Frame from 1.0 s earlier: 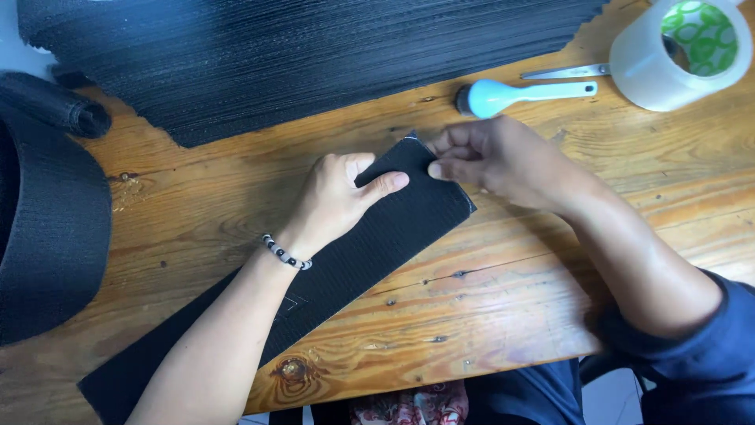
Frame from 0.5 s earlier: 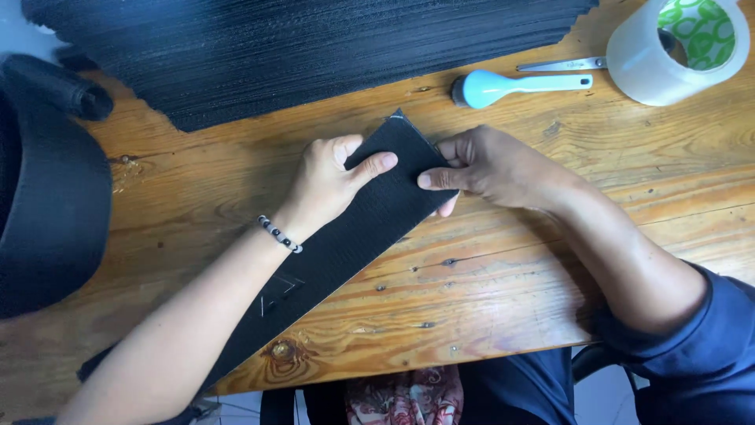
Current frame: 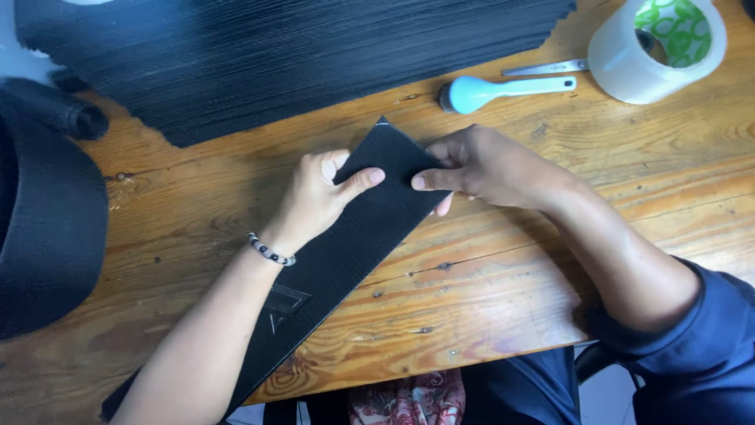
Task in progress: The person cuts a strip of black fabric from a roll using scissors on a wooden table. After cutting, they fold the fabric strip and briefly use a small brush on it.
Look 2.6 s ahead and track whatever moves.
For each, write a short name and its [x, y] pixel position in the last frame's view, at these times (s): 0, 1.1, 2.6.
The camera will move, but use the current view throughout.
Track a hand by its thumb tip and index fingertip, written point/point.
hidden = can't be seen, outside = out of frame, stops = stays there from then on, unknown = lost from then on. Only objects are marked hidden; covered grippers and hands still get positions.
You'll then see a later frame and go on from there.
right hand: [414, 187]/[425, 196] [422, 135]/[440, 155] [604, 66]/[614, 19]

